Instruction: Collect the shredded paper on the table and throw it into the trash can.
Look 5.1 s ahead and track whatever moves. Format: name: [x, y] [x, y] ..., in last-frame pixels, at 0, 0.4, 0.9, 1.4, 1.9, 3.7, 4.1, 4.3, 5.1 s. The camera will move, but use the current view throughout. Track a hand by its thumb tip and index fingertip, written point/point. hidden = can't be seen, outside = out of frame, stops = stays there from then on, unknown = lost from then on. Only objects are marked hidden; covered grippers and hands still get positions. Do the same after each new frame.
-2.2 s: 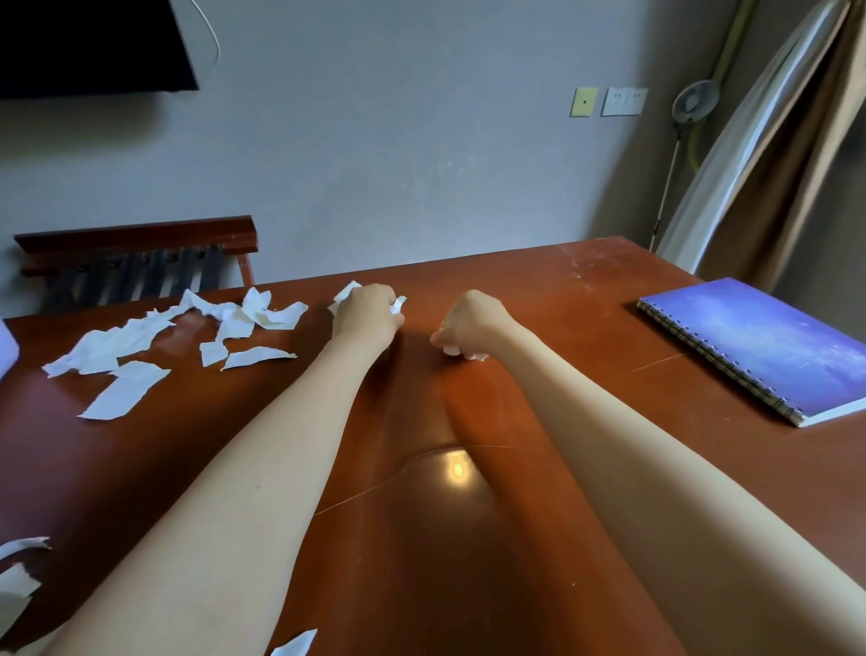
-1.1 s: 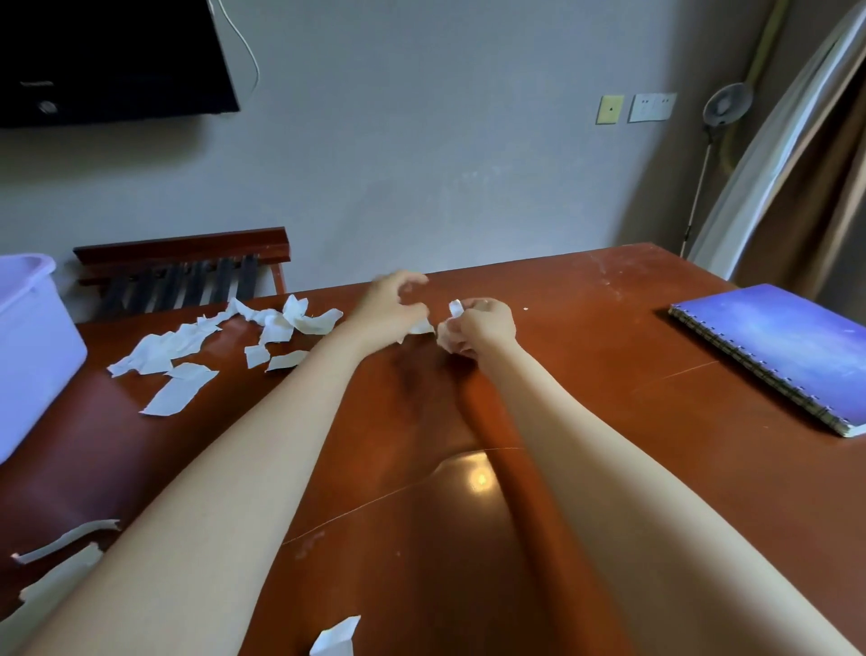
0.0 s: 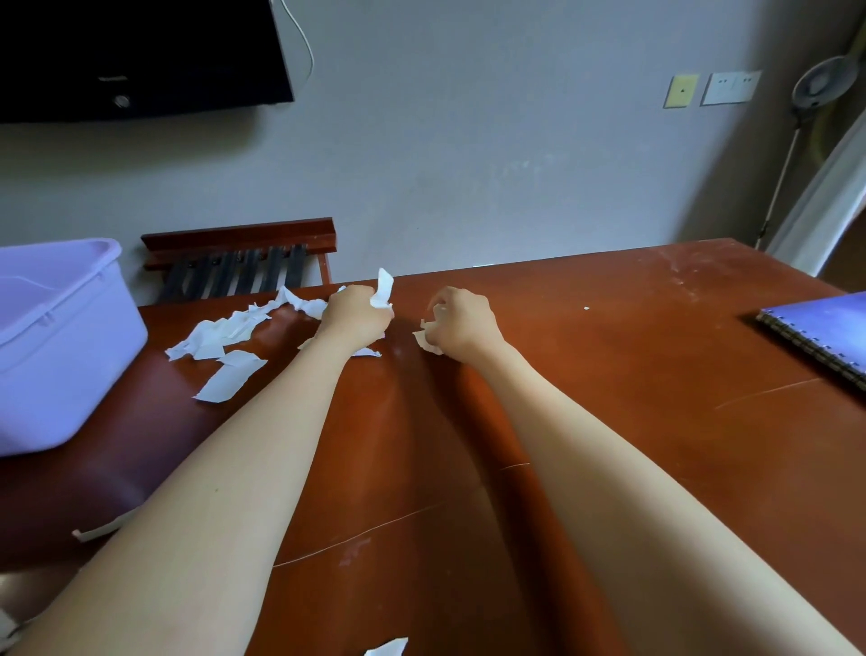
bunch of white paper scraps: [429, 335] [434, 352] [391, 337] [388, 330] [463, 350] outside outside outside outside
left hand: [385, 302]/[380, 318] [358, 337]/[344, 317] [360, 338]/[373, 329] [377, 337]/[382, 315] [411, 355]/[379, 349] outside outside outside outside
right hand: [435, 326]/[428, 315] [423, 353]/[438, 349] [391, 345]/[402, 355] [386, 327]/[392, 300] [465, 348]/[476, 335] outside outside outside outside

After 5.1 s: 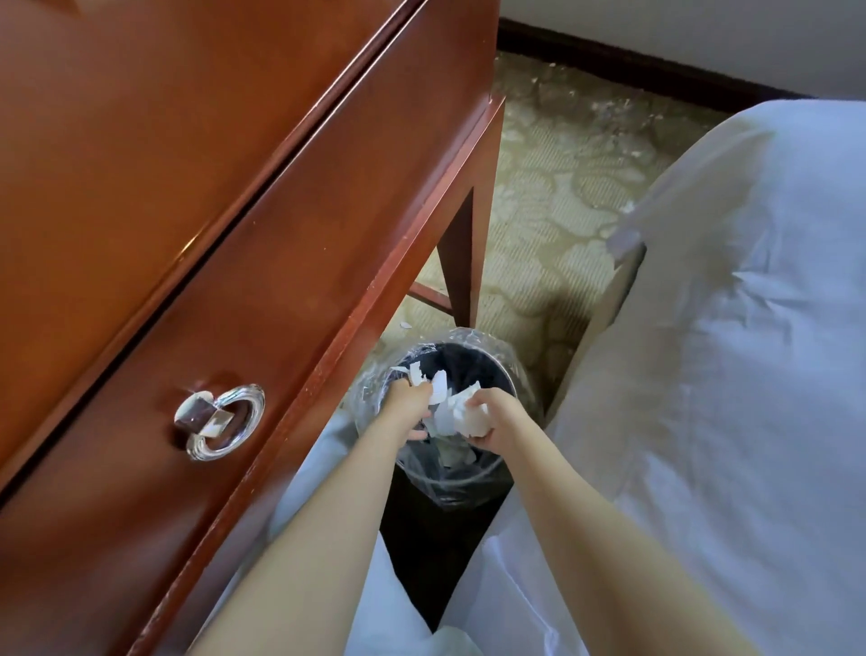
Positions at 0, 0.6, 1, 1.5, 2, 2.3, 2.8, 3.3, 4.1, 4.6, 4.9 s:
bunch of white paper scraps: [452, 408] [449, 432] [449, 432] [449, 432] hidden hidden hidden hidden hidden hidden hidden
left hand: [426, 388]/[414, 386] [433, 398]/[441, 399] [453, 362]/[464, 357] [90, 19]/[209, 23] unknown
right hand: [467, 403]/[474, 404] [480, 413]/[468, 405] [488, 369]/[477, 360] [436, 143]/[400, 99] outside unknown

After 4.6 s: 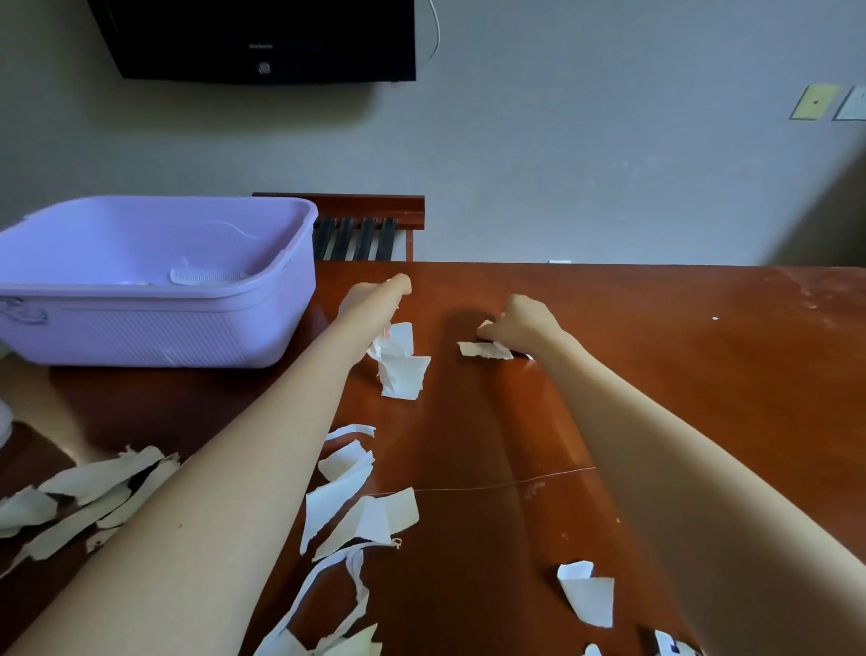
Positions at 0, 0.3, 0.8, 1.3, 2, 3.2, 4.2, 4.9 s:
bunch of white paper scraps: [390, 344] [399, 340] [414, 358] [422, 341] [397, 316] [452, 369] [721, 472] outside
left hand: [404, 286]/[397, 297] [407, 312]/[397, 307] [443, 391]/[420, 304] [440, 356]/[417, 340] [403, 316]/[389, 306] [447, 383]/[444, 394] [720, 478]/[749, 473] outside
right hand: [488, 330]/[507, 333] [489, 330]/[491, 350] [449, 307]/[447, 325] [445, 333]/[455, 346] [451, 348]/[439, 340] [479, 355]/[478, 364] [723, 414]/[731, 450] outside

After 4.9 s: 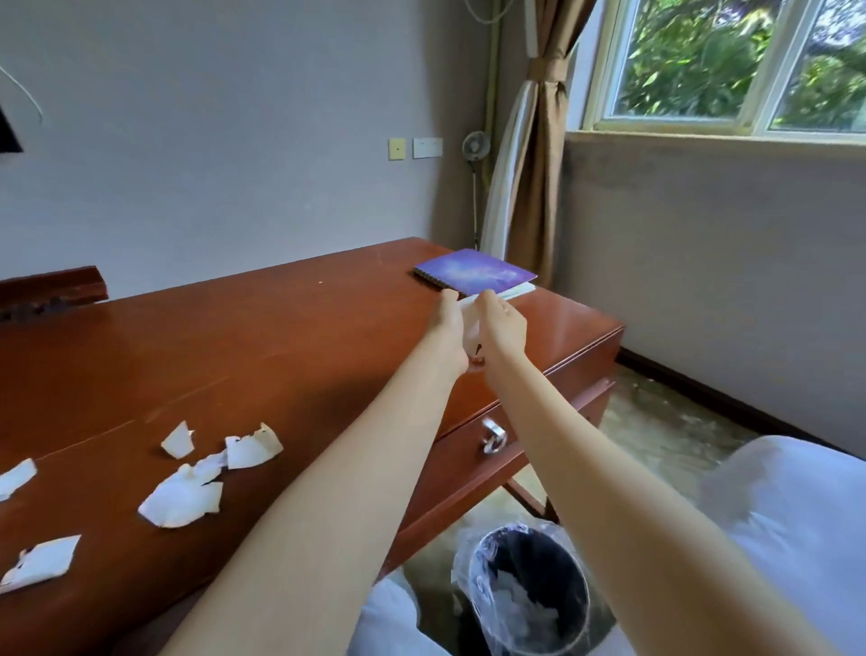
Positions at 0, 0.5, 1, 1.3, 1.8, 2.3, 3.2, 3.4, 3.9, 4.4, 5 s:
bunch of white paper scraps: [470, 325] [610, 381] [587, 461] [569, 515] [543, 563] [533, 575] [526, 609] [526, 609] [526, 609] [526, 609] hidden
left hand: [463, 299]/[485, 311] [604, 360]/[628, 366] [582, 457]/[599, 448] [567, 483]/[579, 486] [536, 515]/[547, 529] [529, 532]/[539, 541] [566, 506]/[574, 519] [591, 477]/[601, 489] [585, 340]/[597, 348] [408, 318]/[428, 318] [181, 398]/[206, 379]
right hand: [480, 301]/[469, 314] [626, 357]/[613, 365] [590, 454]/[582, 457] [588, 492]/[574, 495] [563, 544]/[557, 560] [548, 553]/[544, 567] [576, 533]/[564, 523] [603, 512]/[593, 504] [617, 392]/[607, 381] [464, 345]/[453, 336] [222, 456]/[247, 410]

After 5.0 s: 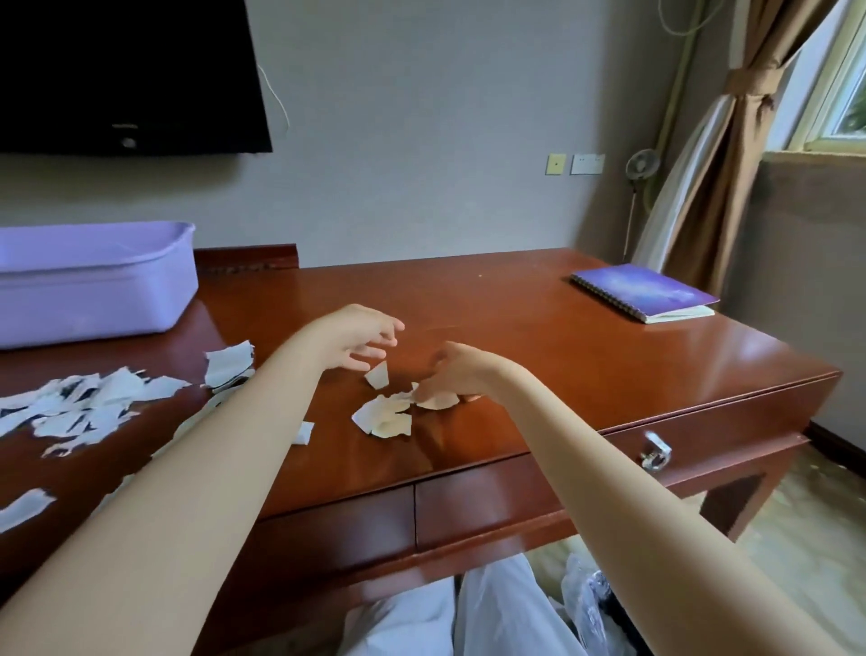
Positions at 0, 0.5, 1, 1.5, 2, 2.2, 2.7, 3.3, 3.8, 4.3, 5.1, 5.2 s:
bunch of torn notebook paper pieces: [399, 410] [392, 404] [382, 403] [405, 387] [386, 396] [381, 392] [378, 382] [364, 351] [293, 362] [266, 359] [282, 333] [291, 329]
left hand: [388, 340]/[404, 331] [376, 377]/[380, 369] [367, 361]/[372, 350] [380, 355]/[391, 350] [361, 340]/[371, 341] [352, 343]/[359, 339] [359, 359]/[372, 356] [348, 343]/[353, 326] [262, 368]/[236, 324] [257, 371]/[252, 369] [277, 329]/[268, 320] [271, 321]/[263, 316]
right hand: [410, 395]/[427, 365] [399, 402]/[404, 385] [374, 424]/[385, 394] [398, 384]/[413, 365] [371, 405]/[361, 383] [367, 402]/[364, 383] [366, 396]/[373, 370] [353, 353]/[358, 345] [281, 357]/[293, 363] [254, 361]/[271, 364] [275, 332]/[280, 330] [287, 328]/[294, 322]

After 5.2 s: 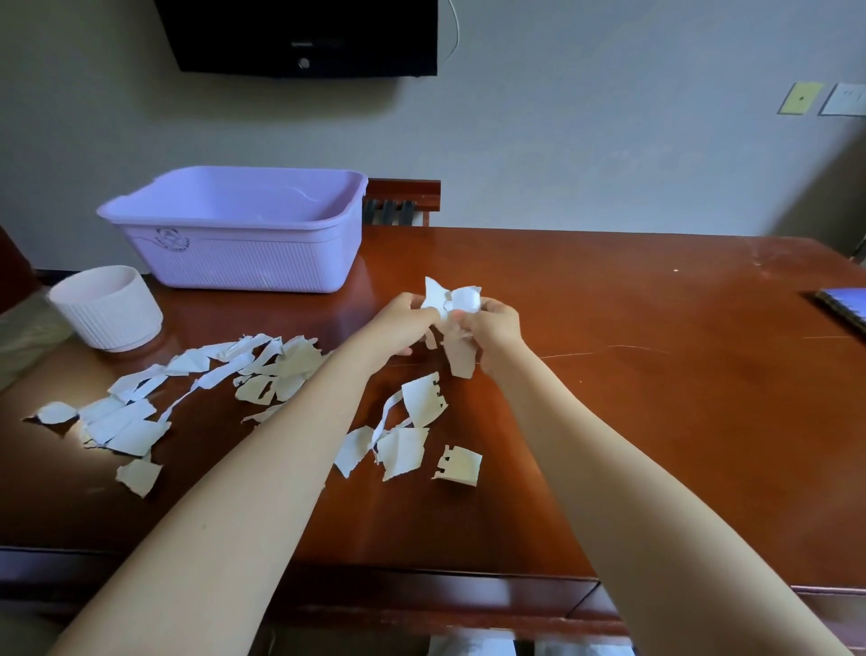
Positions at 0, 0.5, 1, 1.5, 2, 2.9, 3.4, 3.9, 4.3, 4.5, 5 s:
bunch of torn notebook paper pieces: [455, 319] [437, 342] [457, 343] [481, 366] [513, 379] [643, 346] [837, 404] outside outside outside outside
left hand: [440, 314]/[428, 300] [440, 406]/[416, 385] [428, 428]/[403, 423] [424, 463]/[421, 435] [476, 468]/[460, 452] [642, 368]/[636, 359] [825, 429]/[817, 416] outside outside outside outside
right hand: [452, 320]/[457, 310] [414, 337]/[432, 329] [448, 340]/[446, 342] [469, 363]/[483, 357] [504, 380]/[513, 375] [653, 359]/[644, 363] [833, 416]/[833, 426] outside outside outside outside

